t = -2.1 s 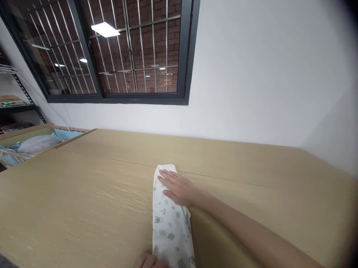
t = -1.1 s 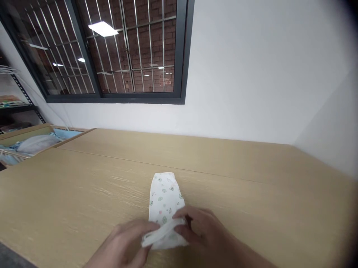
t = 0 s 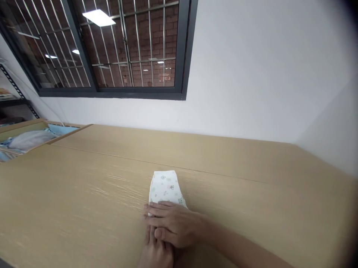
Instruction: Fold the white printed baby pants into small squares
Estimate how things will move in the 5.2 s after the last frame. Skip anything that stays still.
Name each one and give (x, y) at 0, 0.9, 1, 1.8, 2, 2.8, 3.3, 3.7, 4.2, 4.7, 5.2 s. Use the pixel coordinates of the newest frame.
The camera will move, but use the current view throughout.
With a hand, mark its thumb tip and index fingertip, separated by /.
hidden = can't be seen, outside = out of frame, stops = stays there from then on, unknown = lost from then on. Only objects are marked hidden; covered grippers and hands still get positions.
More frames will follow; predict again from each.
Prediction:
white printed baby pants: (167, 197) (165, 197) (166, 199) (165, 181) (165, 180) (165, 181) (167, 181) (167, 180) (170, 184) (169, 191) (166, 184)
left hand: (171, 244)/(168, 231) (156, 227)/(161, 222) (153, 223)/(158, 219) (156, 179)/(153, 180) (153, 179)/(150, 178) (169, 193)/(160, 174) (168, 191)/(162, 173) (157, 191)/(161, 174) (161, 178)/(159, 172) (161, 195)/(161, 184) (178, 223)/(184, 213)
right hand: (156, 235)/(142, 223) (172, 209)/(170, 200) (178, 231)/(174, 211) (175, 173)/(175, 177) (176, 173)/(177, 172) (169, 187)/(169, 170) (175, 191)/(169, 174) (177, 187)/(169, 175) (175, 168)/(177, 170) (174, 175)/(179, 171) (167, 201)/(155, 188)

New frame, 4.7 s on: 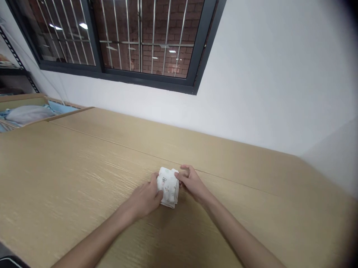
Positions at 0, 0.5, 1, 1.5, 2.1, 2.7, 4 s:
white printed baby pants: (168, 187) (167, 180) (165, 184) (166, 186) stops
left hand: (160, 190)/(161, 178) (174, 221)/(181, 211) (175, 224)/(178, 211) (158, 179)/(152, 187) (156, 179)/(151, 185) (156, 181)/(156, 183) (163, 180)/(161, 180)
right hand: (175, 172)/(180, 168) (167, 198)/(155, 183) (171, 185)/(164, 172) (179, 177)/(176, 164) (177, 179)/(174, 170) stops

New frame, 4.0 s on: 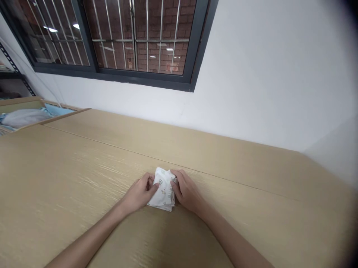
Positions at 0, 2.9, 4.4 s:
white printed baby pants: (163, 189) (128, 242) (154, 205)
right hand: (173, 181)/(169, 173) (173, 191)/(169, 191) (183, 164)/(182, 157)

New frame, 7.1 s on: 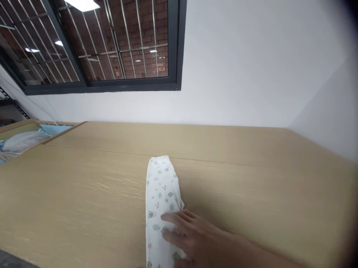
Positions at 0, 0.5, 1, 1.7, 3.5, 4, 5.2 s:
white printed baby pants: (162, 212) (162, 213) (161, 215) (162, 195) (159, 181) (160, 176) (161, 172)

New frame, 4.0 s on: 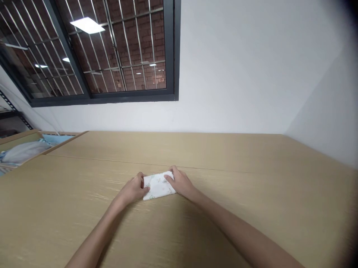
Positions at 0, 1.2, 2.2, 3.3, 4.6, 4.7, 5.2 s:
white printed baby pants: (159, 185) (160, 182) (167, 191) (163, 192) stops
left hand: (146, 187)/(145, 182) (151, 190)/(153, 177) (166, 195)/(165, 190) (174, 230)/(175, 201) (160, 196)/(161, 195) (160, 196)/(161, 195) (158, 192)/(159, 197)
right hand: (167, 175)/(169, 174) (172, 187)/(163, 176) (171, 171)/(172, 167) (165, 191)/(156, 182) (169, 183)/(162, 179) stops

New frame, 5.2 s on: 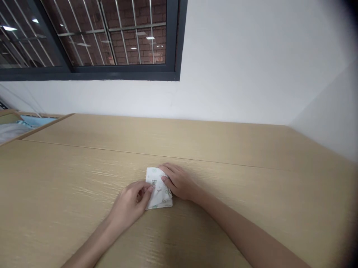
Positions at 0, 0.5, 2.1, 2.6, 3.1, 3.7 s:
white printed baby pants: (159, 188) (158, 188) outside outside outside (162, 201)
left hand: (152, 188)/(153, 192) (146, 182)/(141, 193) unknown

